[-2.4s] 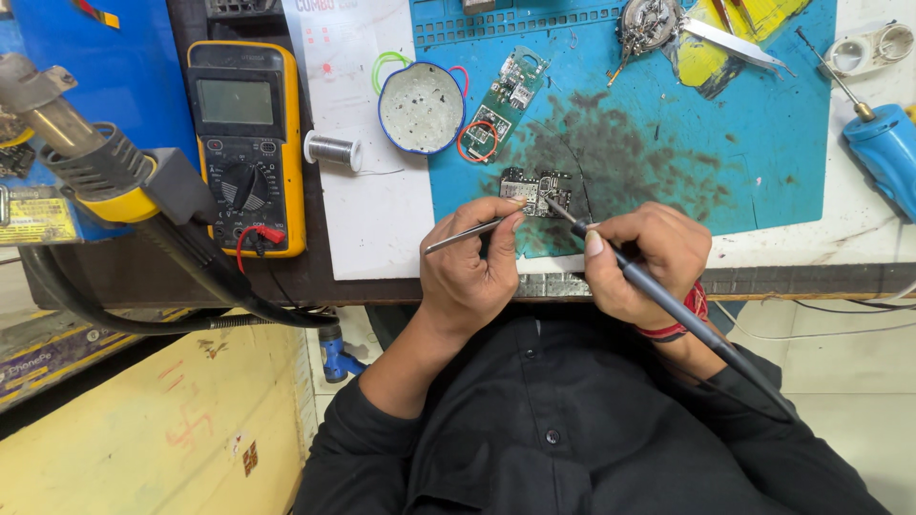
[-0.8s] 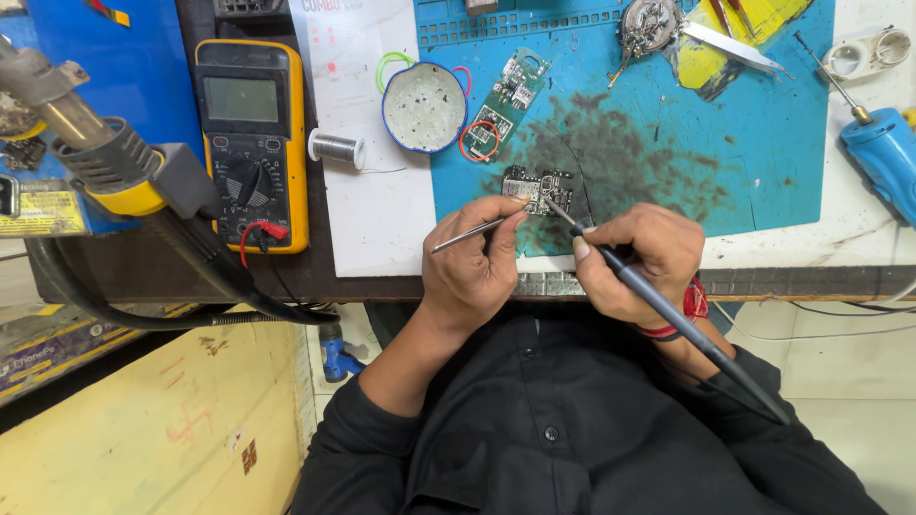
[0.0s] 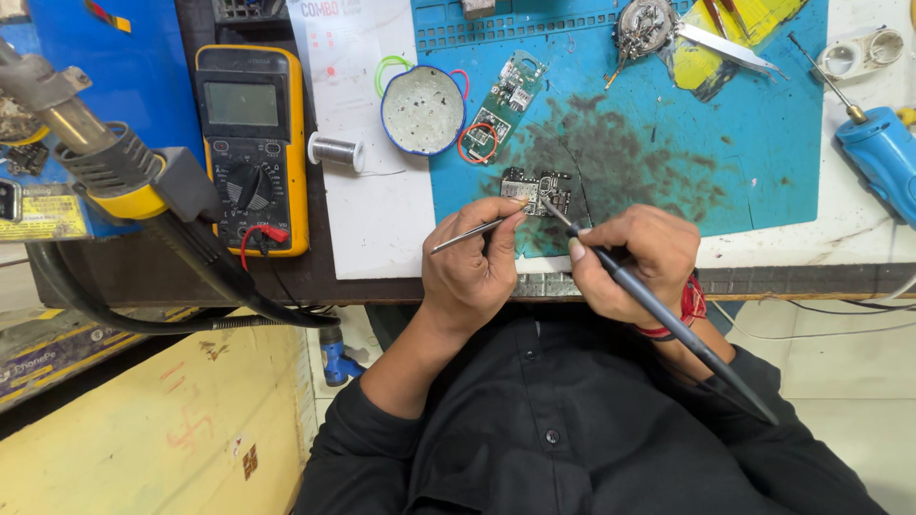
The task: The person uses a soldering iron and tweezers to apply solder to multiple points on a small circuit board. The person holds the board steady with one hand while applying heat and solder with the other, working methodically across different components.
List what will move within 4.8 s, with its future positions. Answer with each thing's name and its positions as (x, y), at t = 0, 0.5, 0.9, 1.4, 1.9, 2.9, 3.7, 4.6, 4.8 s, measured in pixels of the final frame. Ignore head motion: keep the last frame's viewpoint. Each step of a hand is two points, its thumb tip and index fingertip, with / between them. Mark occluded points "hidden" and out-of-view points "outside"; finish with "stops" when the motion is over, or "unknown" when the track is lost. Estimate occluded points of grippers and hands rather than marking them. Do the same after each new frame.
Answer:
grey soldering iron: (638, 290) (639, 295) (638, 288) (643, 279) (588, 249) (659, 268) (643, 280) (637, 288) (636, 288)
right hand: (577, 238)/(591, 237) (576, 245)/(592, 244) (578, 237)/(594, 235) (587, 230)/(593, 218) (557, 219)/(575, 182) (584, 235)/(605, 217) (577, 238)/(590, 232) stops

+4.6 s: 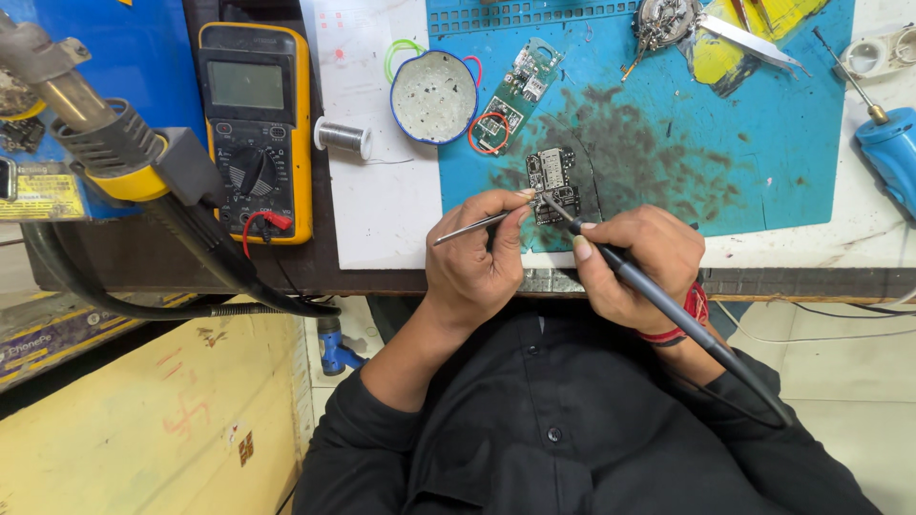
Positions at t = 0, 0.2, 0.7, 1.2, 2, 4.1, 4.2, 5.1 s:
grey soldering iron: (644, 286) (643, 287) (644, 288) (644, 292) (642, 292) (642, 290) (636, 290) (593, 256)
right hand: (581, 239)/(594, 231) (581, 238)/(591, 231) (580, 239)/(593, 234) (581, 245)/(594, 240) (583, 244)/(595, 238) (584, 237)/(595, 232) (579, 238)/(590, 233) (559, 215)/(563, 180)

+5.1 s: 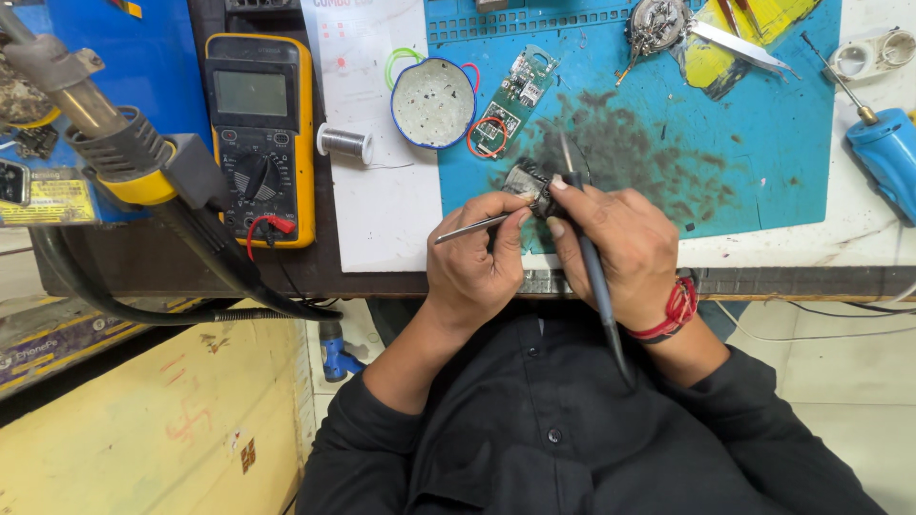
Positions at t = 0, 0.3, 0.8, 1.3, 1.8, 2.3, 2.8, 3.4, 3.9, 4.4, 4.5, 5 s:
grey soldering iron: (591, 257) (627, 254) (641, 290) (637, 293) (637, 292) (636, 292) (636, 290) (637, 287) (636, 273) (652, 281) (646, 278) (643, 278)
right hand: (557, 218)/(560, 183) (582, 217)/(614, 185) (581, 246)/(594, 238) (579, 247)/(588, 240) (577, 248)/(586, 239) (577, 248)/(586, 239) (578, 246)/(588, 238) (579, 242)/(590, 233) (586, 230)/(609, 219) (580, 238)/(599, 230) stops

